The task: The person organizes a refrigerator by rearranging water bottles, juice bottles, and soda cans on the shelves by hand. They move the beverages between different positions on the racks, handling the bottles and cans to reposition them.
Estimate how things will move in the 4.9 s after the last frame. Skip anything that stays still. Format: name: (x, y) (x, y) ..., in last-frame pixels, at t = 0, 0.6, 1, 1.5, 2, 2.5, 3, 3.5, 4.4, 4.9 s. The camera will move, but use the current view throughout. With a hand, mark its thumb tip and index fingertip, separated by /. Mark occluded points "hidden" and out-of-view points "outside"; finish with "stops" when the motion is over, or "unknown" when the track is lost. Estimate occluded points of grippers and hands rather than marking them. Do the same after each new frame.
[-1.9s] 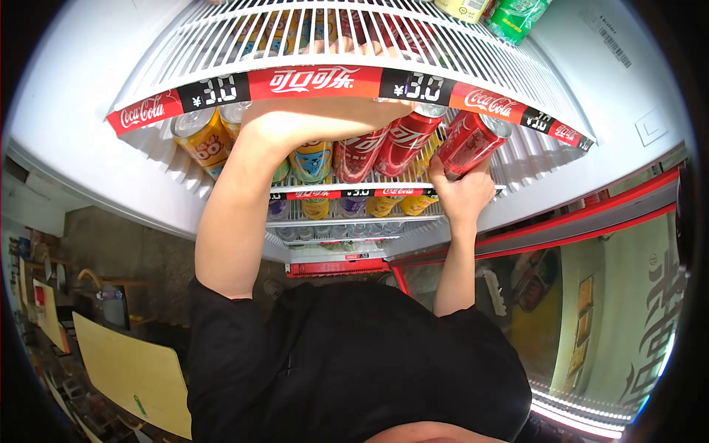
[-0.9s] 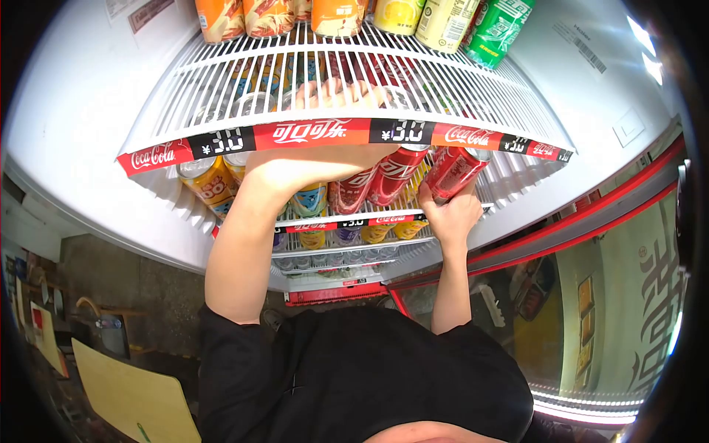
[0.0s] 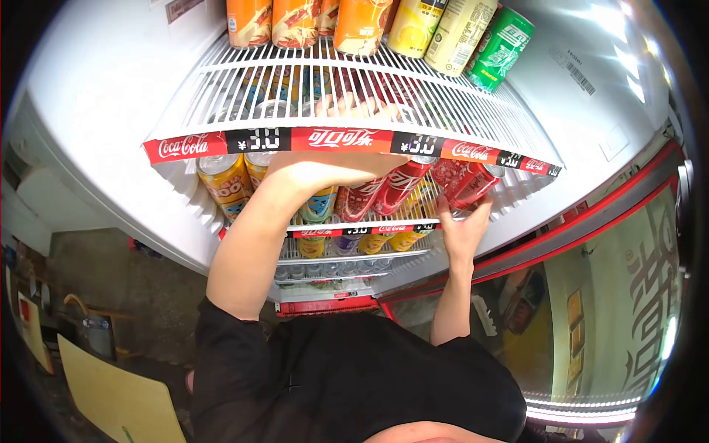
red Coca-Cola can: (400, 186) (400, 186) (403, 188) (406, 187) (406, 187) (416, 180) (429, 173) (422, 179) (401, 179) (399, 176)
right hand: (442, 200)/(475, 185) (420, 197)/(446, 177) (389, 201)/(405, 169) (391, 206)/(406, 165) (392, 207)/(407, 168) (403, 188)/(421, 159) (410, 175)/(446, 162) (411, 180)/(417, 175) (398, 186)/(409, 170) (399, 186)/(408, 177)

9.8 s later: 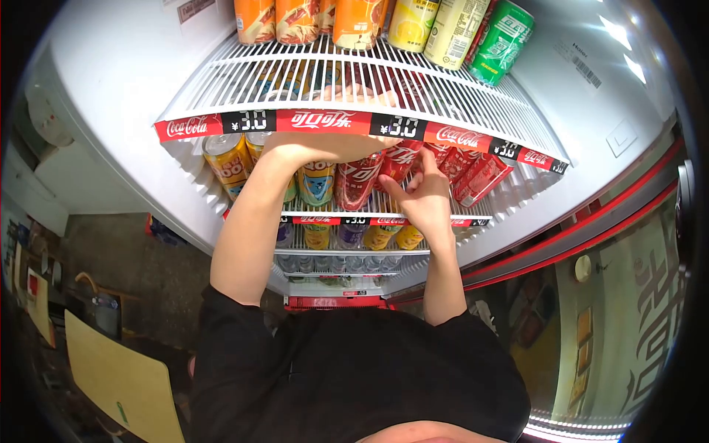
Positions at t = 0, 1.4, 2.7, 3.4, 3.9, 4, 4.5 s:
red Coca-Cola can: (399, 164) (438, 169) (431, 157) stops
left hand: (379, 127)/(378, 111) (408, 153)/(368, 120) (399, 155)/(367, 128) (354, 140)/(379, 113) (344, 116)/(360, 83) (343, 115)/(359, 82) (352, 122)/(368, 91)
right hand: (383, 181)/(414, 153) (418, 190)/(455, 167) (447, 177)/(479, 183) (348, 201)/(372, 167) (353, 205)/(387, 204) (353, 204)/(386, 203) (354, 207)/(374, 169)

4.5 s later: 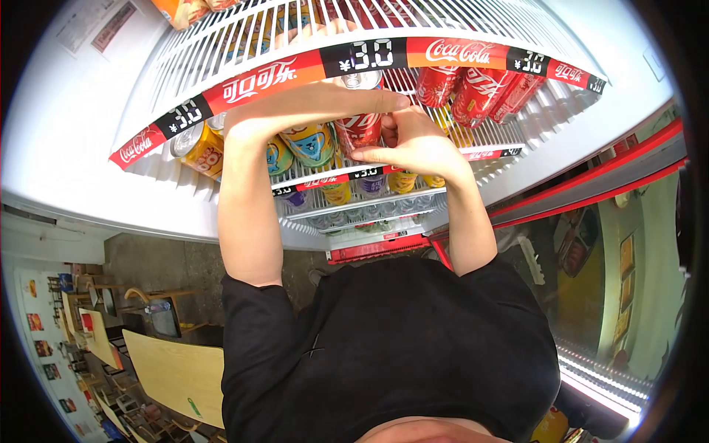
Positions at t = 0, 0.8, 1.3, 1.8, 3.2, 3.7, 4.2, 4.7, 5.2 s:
red Coca-Cola can: (359, 122) (359, 122) (358, 122) (358, 123) (375, 113) (384, 104) (394, 93) stops
left hand: (327, 66)/(335, 25) (353, 72)/(363, 39) (354, 77)/(363, 45) (355, 86)/(364, 58) (362, 95)/(365, 72) (364, 92)/(365, 70) (347, 78)/(342, 56) (355, 86)/(350, 64) (363, 95)/(358, 75)
right hand: (357, 161)/(373, 110) (357, 161)/(374, 112) (357, 160)/(375, 111) (355, 159)/(386, 144) (369, 144)/(396, 112) (362, 126)/(397, 97) (379, 108)/(417, 80) (393, 104)/(417, 107) (400, 113)/(418, 128)

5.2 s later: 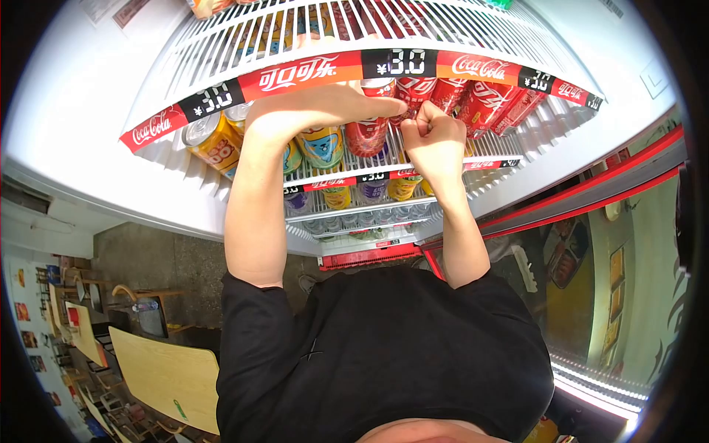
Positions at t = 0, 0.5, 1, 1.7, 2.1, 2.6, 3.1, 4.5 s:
red Coca-Cola can: (369, 123) (368, 119) (370, 120) (381, 120) (387, 120) (390, 118) (444, 117) (441, 112)
yellow Qoo juice can: (320, 144) (320, 144) (320, 144) (320, 144) (320, 144) (320, 144) (320, 144) (318, 128)
left hand: (380, 100)/(374, 81) (347, 72)/(332, 53) (354, 68)/(348, 48) (351, 69)/(343, 49) (352, 64)/(342, 44) (331, 71)/(314, 53) (315, 66)/(313, 41) (306, 72)/(304, 39)
right hand: (409, 120)/(426, 136) (411, 121)/(426, 136) (411, 120)/(427, 137) (382, 137)/(394, 122) (377, 149)/(397, 125) (378, 151)/(401, 125) (422, 141)/(450, 129) (335, 191)/(325, 159)

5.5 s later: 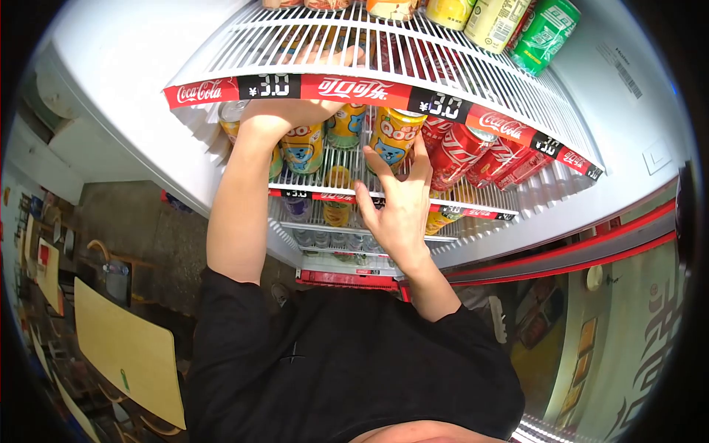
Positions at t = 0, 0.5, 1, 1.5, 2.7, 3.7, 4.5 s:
left hand: (352, 86)/(361, 62) (350, 90)/(357, 59) (349, 90)/(346, 62) (343, 91)/(349, 56) (355, 91)/(354, 61) (342, 89)/(349, 58) (364, 111)/(329, 82)
right hand: (363, 183)/(371, 150) (375, 194)/(383, 201) (374, 193)/(384, 202) (374, 192)/(384, 202) (372, 191)/(386, 208) unknown

